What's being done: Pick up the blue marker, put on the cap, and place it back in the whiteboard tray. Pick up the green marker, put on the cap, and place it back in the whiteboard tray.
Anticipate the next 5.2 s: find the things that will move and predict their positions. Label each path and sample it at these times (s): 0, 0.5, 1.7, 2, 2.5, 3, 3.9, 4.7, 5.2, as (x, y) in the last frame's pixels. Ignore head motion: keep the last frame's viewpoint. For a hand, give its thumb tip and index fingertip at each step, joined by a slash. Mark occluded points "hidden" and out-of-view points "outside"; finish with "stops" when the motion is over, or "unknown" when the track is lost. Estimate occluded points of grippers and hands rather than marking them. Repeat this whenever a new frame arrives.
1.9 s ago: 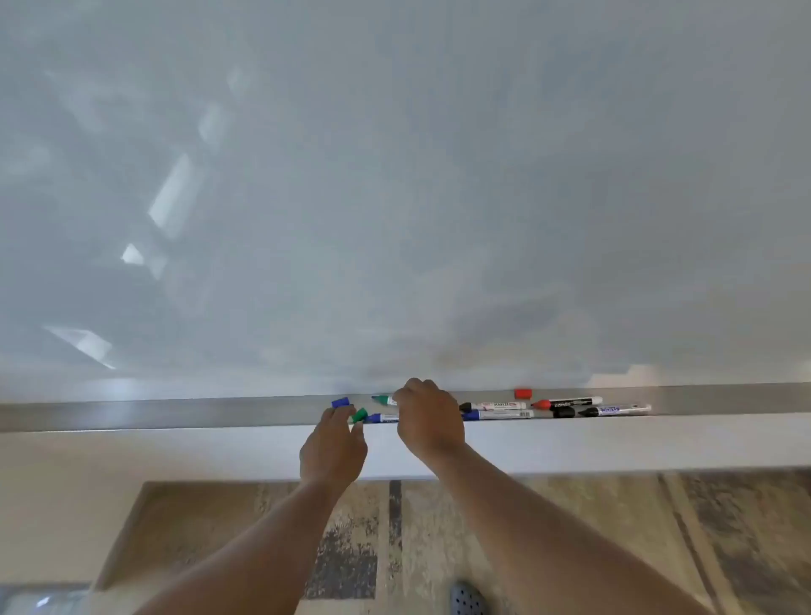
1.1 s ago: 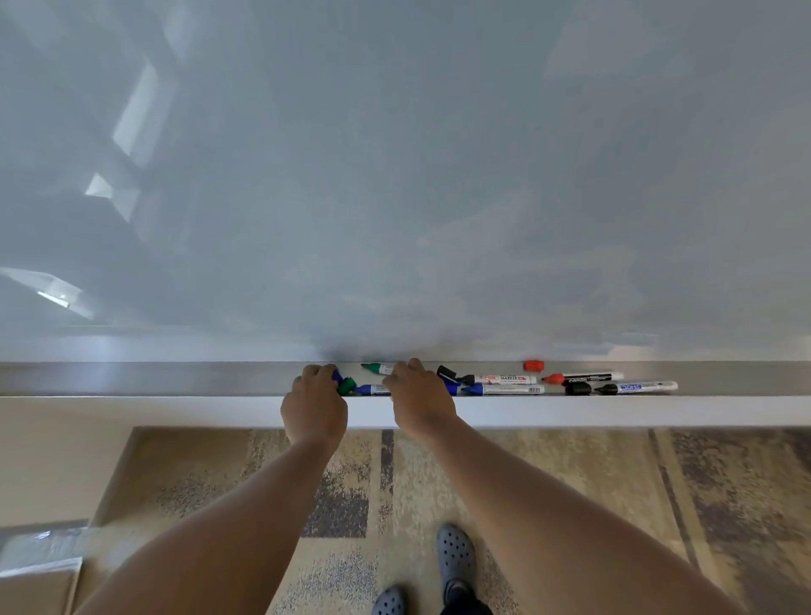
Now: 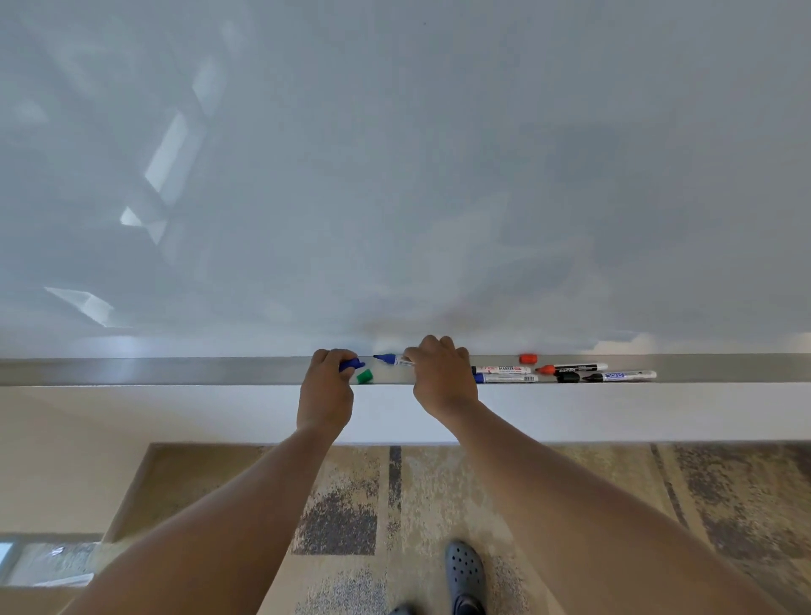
blue marker with white barrel: (405, 360) (404, 339) (427, 181) (427, 152) (407, 274) (399, 338) (394, 378) stops
blue marker cap: (351, 364) (351, 342) (380, 173) (379, 144) (365, 273) (365, 339) (368, 379) stops
green marker cap: (364, 377) (364, 377) (364, 377) (364, 377) (364, 377) (364, 377) (364, 377) (359, 361) (355, 358)
left hand: (342, 367)/(353, 357) (341, 345)/(354, 335) (356, 166)/(355, 148) (352, 133)/(351, 119) (348, 270)/(348, 262) (353, 337)/(353, 331) (355, 369)/(354, 368) (367, 352)/(347, 360) (367, 366)/(368, 365)
right hand: (427, 372)/(407, 354) (426, 353)/(404, 333) (446, 194)/(429, 180) (445, 163)/(429, 148) (436, 279)/(417, 269) (427, 339)/(410, 334) (425, 379)/(407, 378) (427, 364)/(413, 361) (424, 357)/(414, 359)

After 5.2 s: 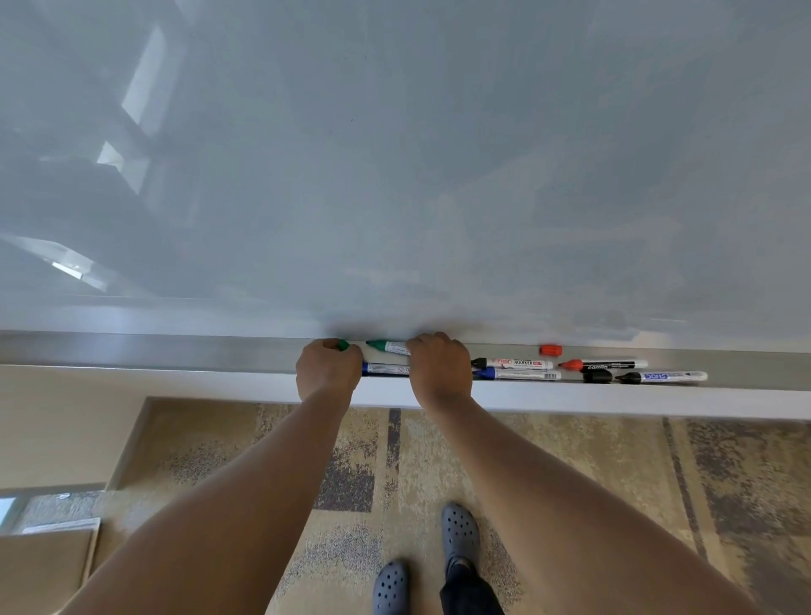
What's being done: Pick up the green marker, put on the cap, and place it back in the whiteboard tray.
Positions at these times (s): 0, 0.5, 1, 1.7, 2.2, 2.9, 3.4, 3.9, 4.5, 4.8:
green marker with white barrel: (400, 347) (400, 349) (407, 338) (429, 290) (429, 277) (394, 118) (403, 124) (394, 283) (389, 337) (387, 346)
green marker cap: (342, 345) (342, 346) (332, 346) (345, 297) (366, 286) (273, 111) (284, 119) (329, 292) (343, 341) (345, 352)
left hand: (356, 356)/(357, 356) (349, 351)/(343, 337) (338, 352)/(327, 332) (331, 302)/(343, 286) (342, 282)/(365, 261) (199, 73)/(233, 72) (212, 73)/(243, 66) (304, 272)/(311, 272) (331, 330)/(331, 332) (334, 340)/(332, 345)
right hand: (425, 348)/(412, 349) (436, 372)/(418, 359) (441, 376)/(422, 346) (465, 330)/(439, 299) (474, 316)/(439, 279) (432, 133)/(394, 94) (437, 133)/(394, 107) (448, 311)/(413, 280) (442, 360)/(408, 332) (430, 357)/(414, 344)

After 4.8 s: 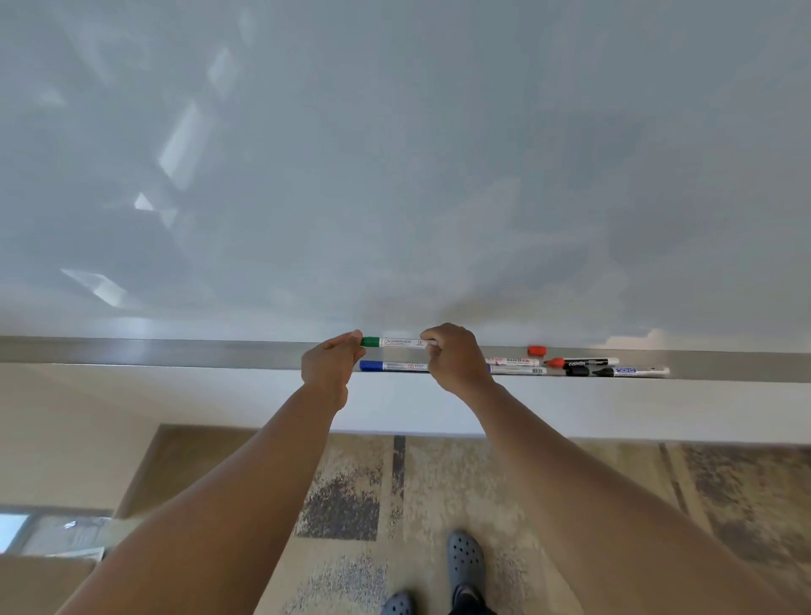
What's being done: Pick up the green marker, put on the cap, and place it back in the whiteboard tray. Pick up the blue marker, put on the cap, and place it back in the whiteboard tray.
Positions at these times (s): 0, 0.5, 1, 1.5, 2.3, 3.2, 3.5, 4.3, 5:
blue marker with blue-lettered white barrel: (511, 370) (511, 370) (511, 370) (511, 370) (511, 370) (513, 369) (513, 360) (492, 342) (483, 299)
blue marker cap with clip: (460, 369) (460, 369) (460, 369) (460, 369) (460, 369) (464, 370) (463, 364) (445, 336) (433, 289)
left hand: (360, 331)/(358, 336) (362, 339)/(364, 340) (360, 346)/(364, 346) (358, 349)/(363, 349) (452, 357)/(457, 353) (461, 369)/(466, 358) (460, 365)/(464, 356) (441, 336)/(447, 330) (422, 284)/(430, 268)
right hand: (436, 348)/(423, 339) (439, 358)/(425, 346) (442, 363)/(428, 360) (442, 366)/(429, 361) (491, 371)/(479, 355) (512, 377)/(493, 362) (510, 372)/(494, 357) (487, 352)/(468, 334) (465, 302)/(464, 286)

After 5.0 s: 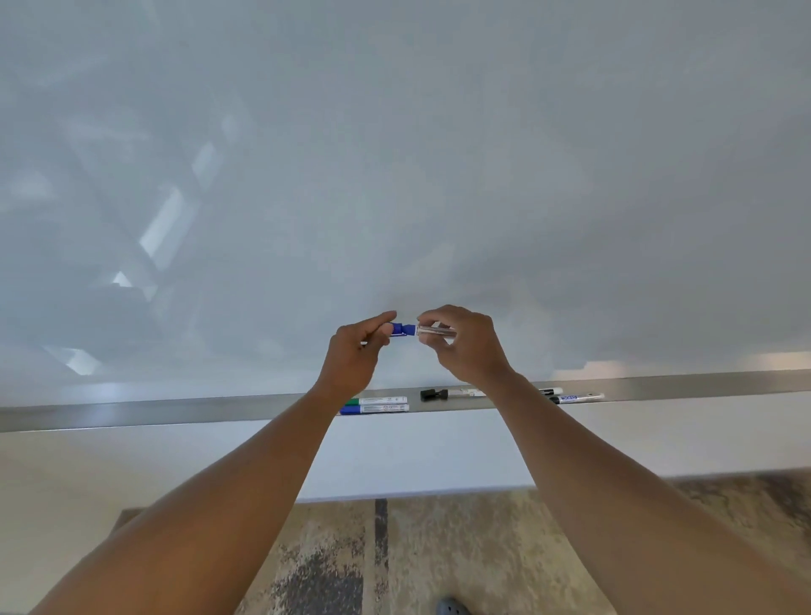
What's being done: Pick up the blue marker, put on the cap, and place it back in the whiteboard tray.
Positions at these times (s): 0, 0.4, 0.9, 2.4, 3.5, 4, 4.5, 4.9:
blue marker with blue-lettered white barrel: (433, 331) (428, 329) (427, 328) (449, 385) (445, 407) stops
blue marker cap with clip: (397, 330) (392, 321) (394, 320) (420, 388) (420, 404) stops
black marker with white barrel: (464, 393) (464, 393) (464, 393) (464, 393) (464, 393) (450, 382) (464, 385) (464, 383)
left hand: (388, 325)/(394, 314) (378, 309)/(385, 307) (379, 308)/(386, 302) (416, 386)/(421, 379) (413, 409)/(411, 389) (406, 400)/(414, 383) (419, 394)/(430, 394) (423, 392)/(434, 394)
right hand: (422, 337)/(421, 325) (420, 330)/(415, 325) (419, 324)/(414, 323) (452, 383)/(439, 384) (449, 403)/(437, 404) (460, 398)/(444, 393) (480, 392)/(463, 386) (477, 387)/(463, 385)

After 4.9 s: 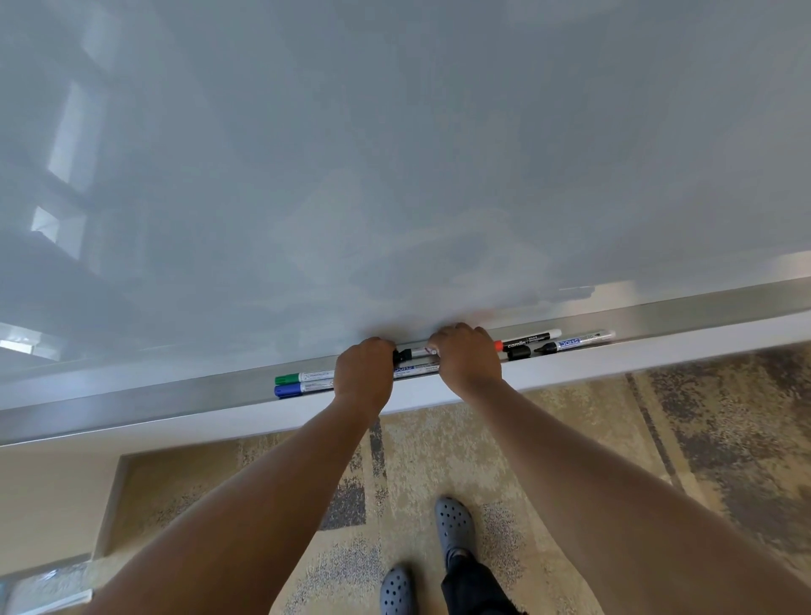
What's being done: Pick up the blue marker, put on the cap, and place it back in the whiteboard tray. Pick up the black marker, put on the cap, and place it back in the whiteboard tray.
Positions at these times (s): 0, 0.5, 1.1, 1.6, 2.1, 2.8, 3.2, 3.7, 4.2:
black marker with white barrel: (428, 351) (428, 351) (406, 358) (369, 368) (385, 392) (381, 391) (372, 368) (399, 354) (409, 358)
black marker cap: (399, 356) (396, 355) (379, 343) (362, 317) (396, 329) (397, 325) (348, 337) (366, 346) (377, 359)
left hand: (379, 360)/(394, 358) (384, 354)/(396, 350) (365, 345)/(360, 329) (380, 346)/(373, 326) (398, 349)/(396, 331) (399, 345)/(396, 331) (370, 345)/(362, 334) (371, 351)/(366, 338) (370, 357)/(372, 345)
right hand: (449, 346)/(431, 341) (450, 362)/(434, 348) (421, 361)/(405, 342) (384, 318)/(368, 371) (374, 312)/(354, 356) (379, 307)/(363, 342) (390, 330)/(382, 349) (425, 347)/(412, 339) (433, 353)/(425, 344)

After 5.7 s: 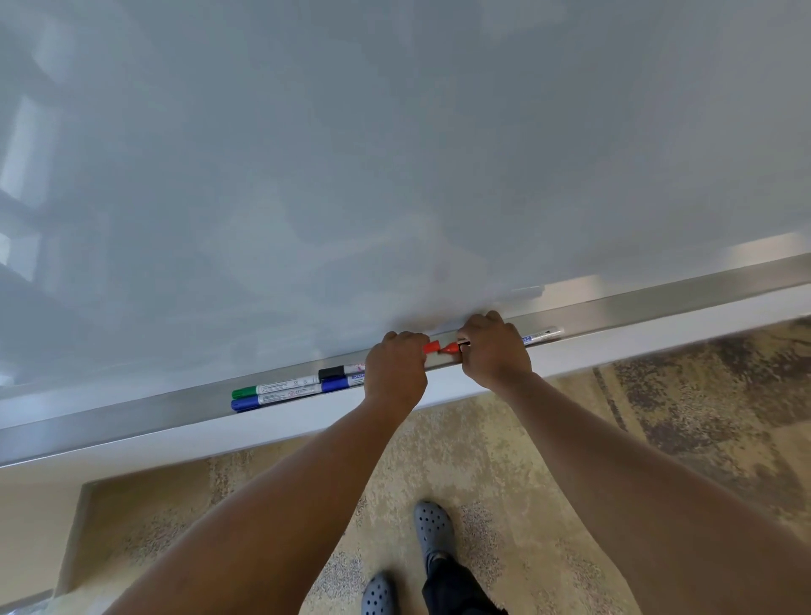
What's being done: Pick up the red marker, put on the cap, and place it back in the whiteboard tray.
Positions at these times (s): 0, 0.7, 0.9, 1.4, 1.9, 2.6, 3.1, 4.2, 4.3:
red marker with black label: (471, 345) (478, 342) (476, 340) (456, 340) (424, 352) (389, 368) (383, 359) (427, 364) (434, 365)
red marker cap: (431, 346) (442, 343) (440, 342) (406, 357) (369, 385) (329, 416) (321, 413) (386, 391) (396, 386)
left hand: (413, 356)/(428, 344) (430, 349)/(440, 343) (430, 347)/(439, 339) (392, 358)/(409, 340) (366, 367)/(386, 352) (338, 378)/(343, 367) (328, 366)/(334, 353) (384, 375)/(388, 360) (392, 374)/(399, 360)
right hand: (467, 348)/(463, 339) (494, 344)/(474, 335) (494, 344)/(475, 334) (478, 353)/(458, 334) (446, 371)/(427, 353) (407, 373)/(389, 358) (407, 369)/(385, 358) (445, 364)/(422, 353) (452, 361)/(434, 354)

